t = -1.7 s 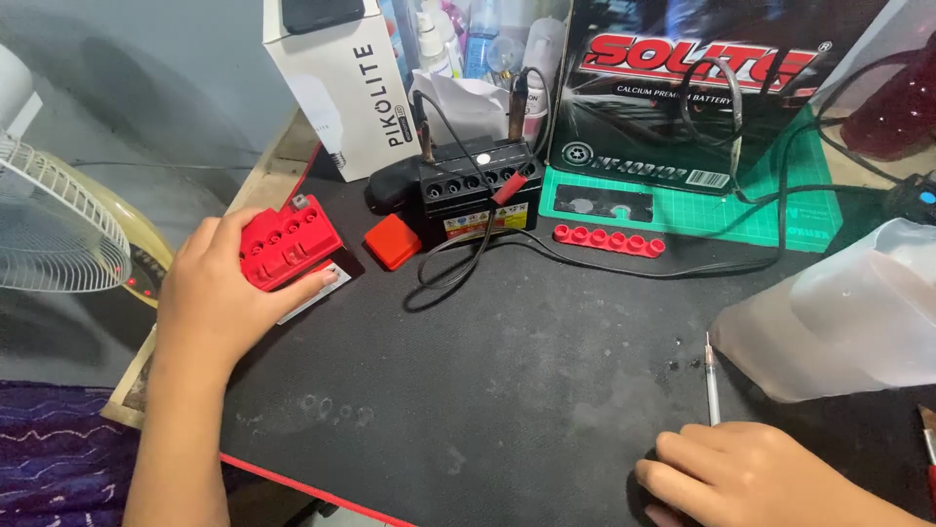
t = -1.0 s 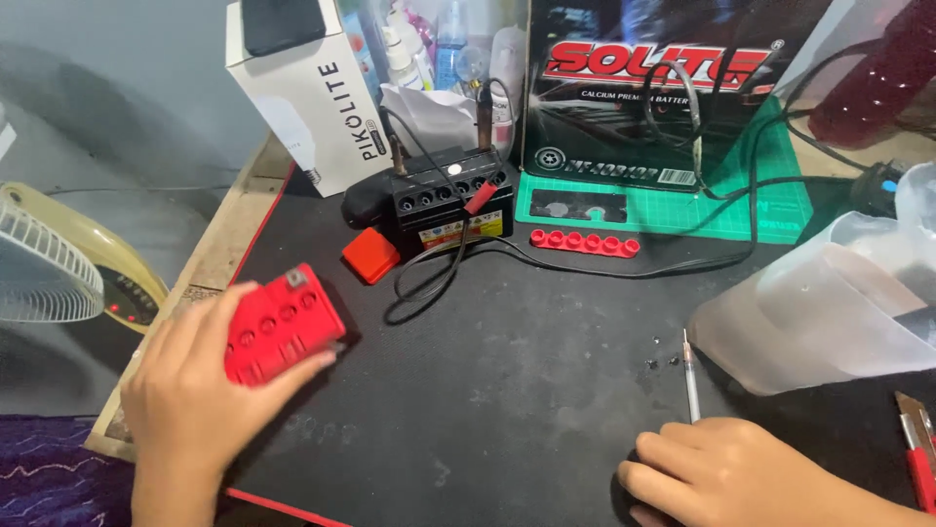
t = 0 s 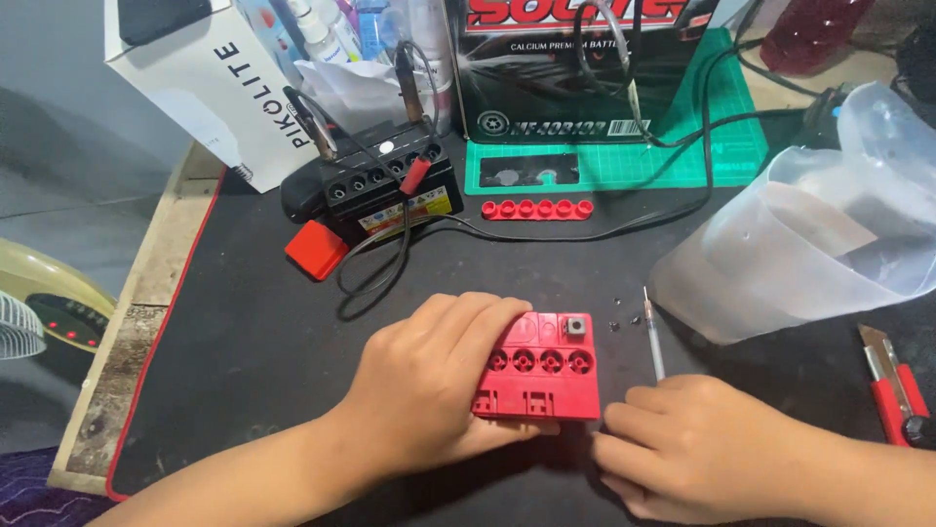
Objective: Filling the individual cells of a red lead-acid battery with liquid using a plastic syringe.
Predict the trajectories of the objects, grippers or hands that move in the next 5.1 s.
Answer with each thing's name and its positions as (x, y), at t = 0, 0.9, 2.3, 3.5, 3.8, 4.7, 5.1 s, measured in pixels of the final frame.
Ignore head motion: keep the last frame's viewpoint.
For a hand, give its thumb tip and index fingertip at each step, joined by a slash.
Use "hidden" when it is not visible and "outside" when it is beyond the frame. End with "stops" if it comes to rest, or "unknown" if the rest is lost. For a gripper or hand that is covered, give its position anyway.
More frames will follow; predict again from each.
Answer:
red lead-acid battery: (526, 367) (516, 365) (515, 362) (514, 363) (517, 365) (521, 383) (524, 417)
red battery cap strip: (537, 209) (560, 208) (410, 346) (148, 106) (86, 48) (410, 394) (412, 458)
left hand: (560, 425)/(520, 312) (554, 200)/(538, 195) (420, 448)/(462, 311) outside outside/(45, 39) (464, 476)/(476, 321) (455, 429)/(484, 364)
right hand: (597, 469)/(629, 458) (603, 459)/(631, 454) (559, 431)/(553, 306) (560, 431)/(551, 306) (567, 434)/(555, 306) (571, 438)/(559, 317) (578, 455)/(566, 369)

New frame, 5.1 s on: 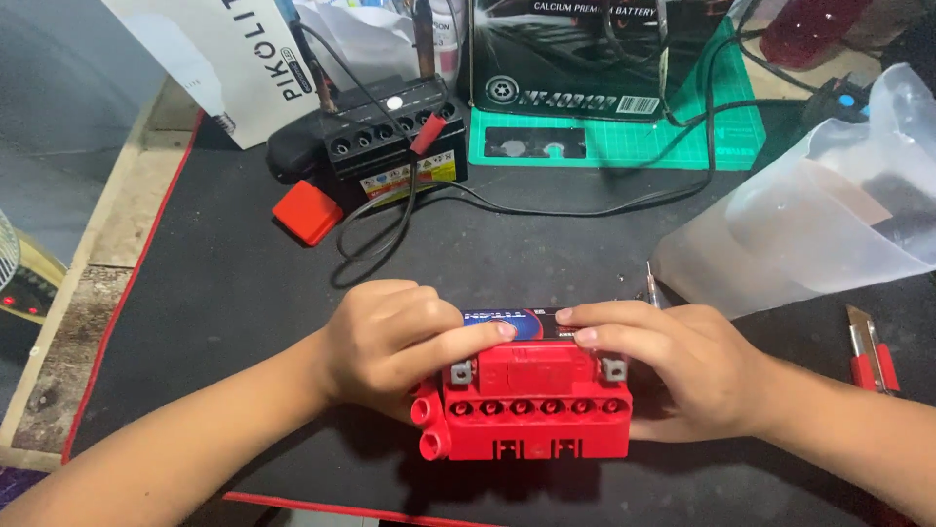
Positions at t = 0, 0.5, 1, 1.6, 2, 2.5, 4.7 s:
red lead-acid battery: (535, 386) (538, 394) (535, 383) (530, 332) (534, 329) (535, 329) (515, 346)
red battery cap strip: (430, 425) (431, 436) (430, 416) (428, 338) (415, 243) (416, 244) (583, 181)
left hand: (476, 394)/(507, 328) (468, 385)/(504, 336) (472, 399)/(501, 318) (464, 423)/(480, 279) (388, 227)/(406, 265) (422, 255)/(427, 252) (532, 185)/(561, 176)
right hand: (590, 424)/(587, 336) (592, 425)/(588, 348) (586, 424)/(582, 330) (580, 401)/(573, 273) (579, 401)/(570, 274) (580, 401)/(570, 273) (855, 439)/(896, 379)

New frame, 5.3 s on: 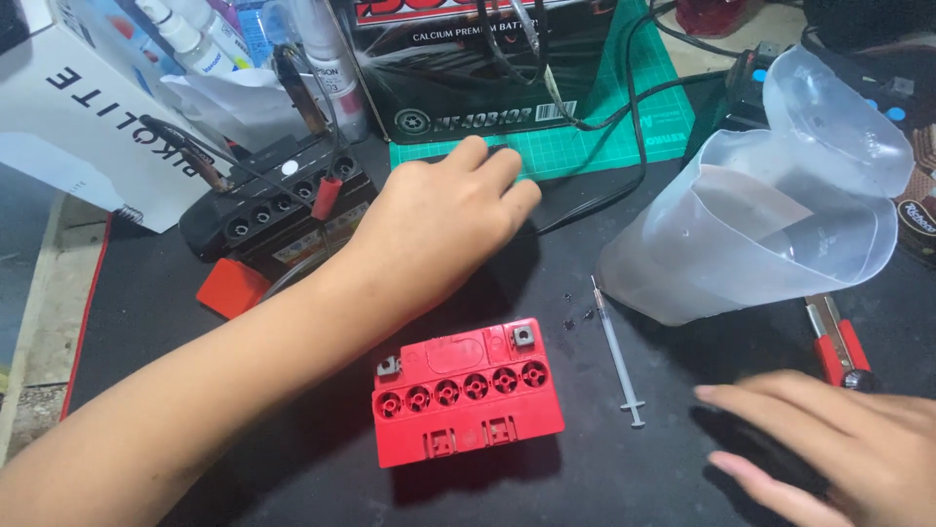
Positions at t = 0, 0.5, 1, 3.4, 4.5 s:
red battery cap strip: (482, 204) (460, 209) stops
thin plastic syringe: (617, 356) (617, 356) (614, 358) (353, 297) (359, 293)
red and white checked cloth: hidden hidden hidden (662, 376) (570, 314)
left hand: (470, 200)/(493, 209) (477, 254)/(487, 263) (503, 285)/(484, 273) (340, 329)/(364, 354) (350, 328)/(372, 353)
right hand: (718, 460)/(703, 387) (642, 427)/(626, 387) (651, 450)/(628, 416) (724, 477)/(671, 367) (621, 411)/(585, 350)

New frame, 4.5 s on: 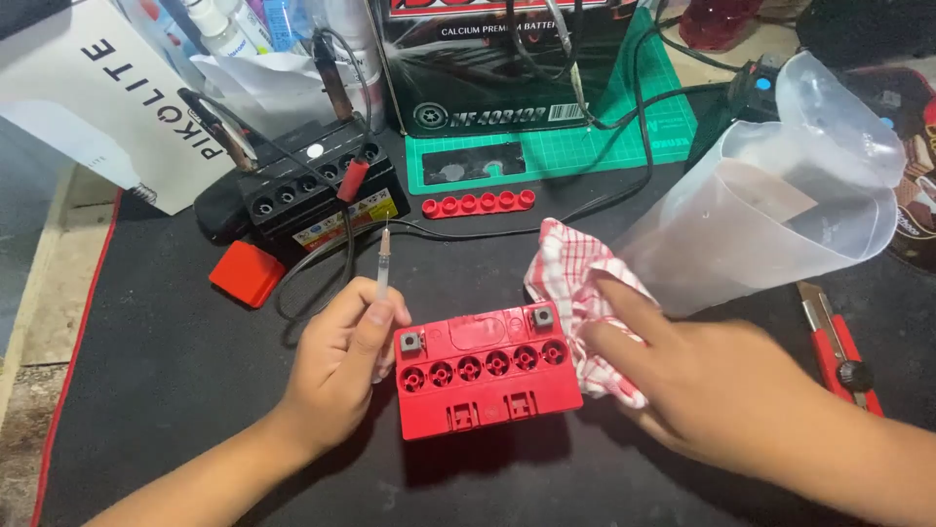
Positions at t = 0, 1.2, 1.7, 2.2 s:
red and white checked cloth: (588, 305) (618, 353) (604, 343) (604, 343)
right hand: (636, 398)/(603, 338) (657, 432)/(620, 353) (622, 410)/(588, 330) (616, 411)/(588, 332)

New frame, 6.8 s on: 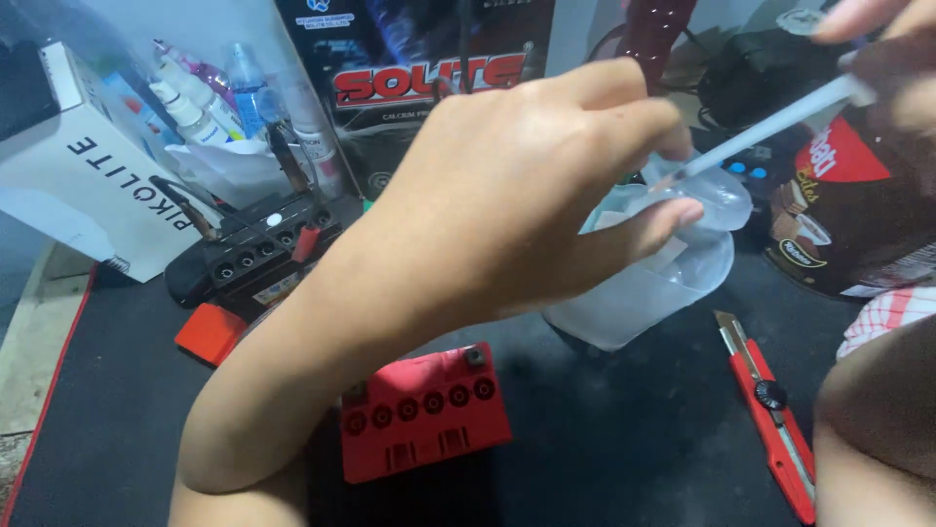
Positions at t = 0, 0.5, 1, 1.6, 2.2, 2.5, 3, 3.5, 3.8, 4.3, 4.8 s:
thin plastic syringe: (753, 138) hidden hidden (682, 174) (672, 162) (672, 161) (667, 160) stops
left hand: (686, 218)/(667, 152) (665, 215)/(626, 208) (664, 227)/(650, 219) (663, 218)/(640, 194) (660, 200)/(637, 173) (658, 200)/(634, 170) (654, 197)/(628, 175) (625, 132)/(629, 108) (627, 154)/(622, 121) (629, 168)/(612, 138) (633, 167)/(607, 142)
right hand: (877, 81)/(827, 53) (681, 176)/(646, 145) (687, 185)/(659, 102) (793, 20)/(810, 17) (758, 38)/(769, 27) (753, 23)/(769, 49) (749, 25)/(767, 45) (744, 15)/(767, 40) (736, 13)/(764, 53) (738, 22)/(757, 63) (735, 20)/(766, 81)

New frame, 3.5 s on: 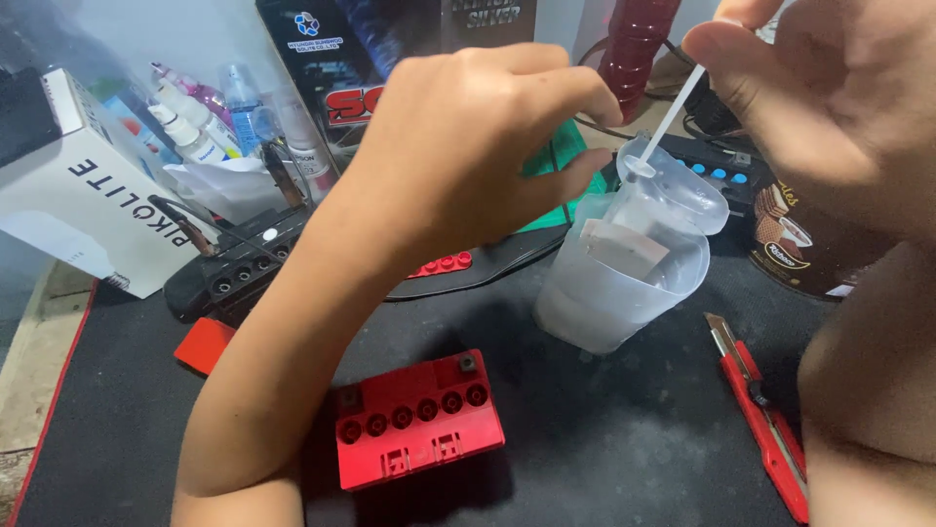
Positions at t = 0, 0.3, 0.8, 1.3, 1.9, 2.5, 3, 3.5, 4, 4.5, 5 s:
thin plastic syringe: (641, 165) (636, 166) (635, 167) (634, 168) (634, 168) (632, 169) (634, 167) (672, 144) (694, 153) (693, 169) (759, 261)
left hand: (595, 144)/(596, 122) (600, 164)/(592, 134) (604, 178)/(586, 149) (608, 176)/(581, 153) (605, 165)/(583, 153) (607, 152)/(580, 154) (609, 150)/(582, 152) (625, 154)/(576, 210) (663, 185)/(598, 248) (657, 192)/(597, 253) (501, 177)/(475, 164)
right hand: (703, 33)/(726, 56) (695, 31)/(723, 68) (698, 39)/(718, 76) (696, 37)/(728, 93) (694, 41)/(796, 141) (696, 43)/(716, 57) (696, 39)/(716, 65) outside/(641, 117) (751, 73)/(600, 219) (766, 63)/(626, 195) (912, 286)/(743, 269)

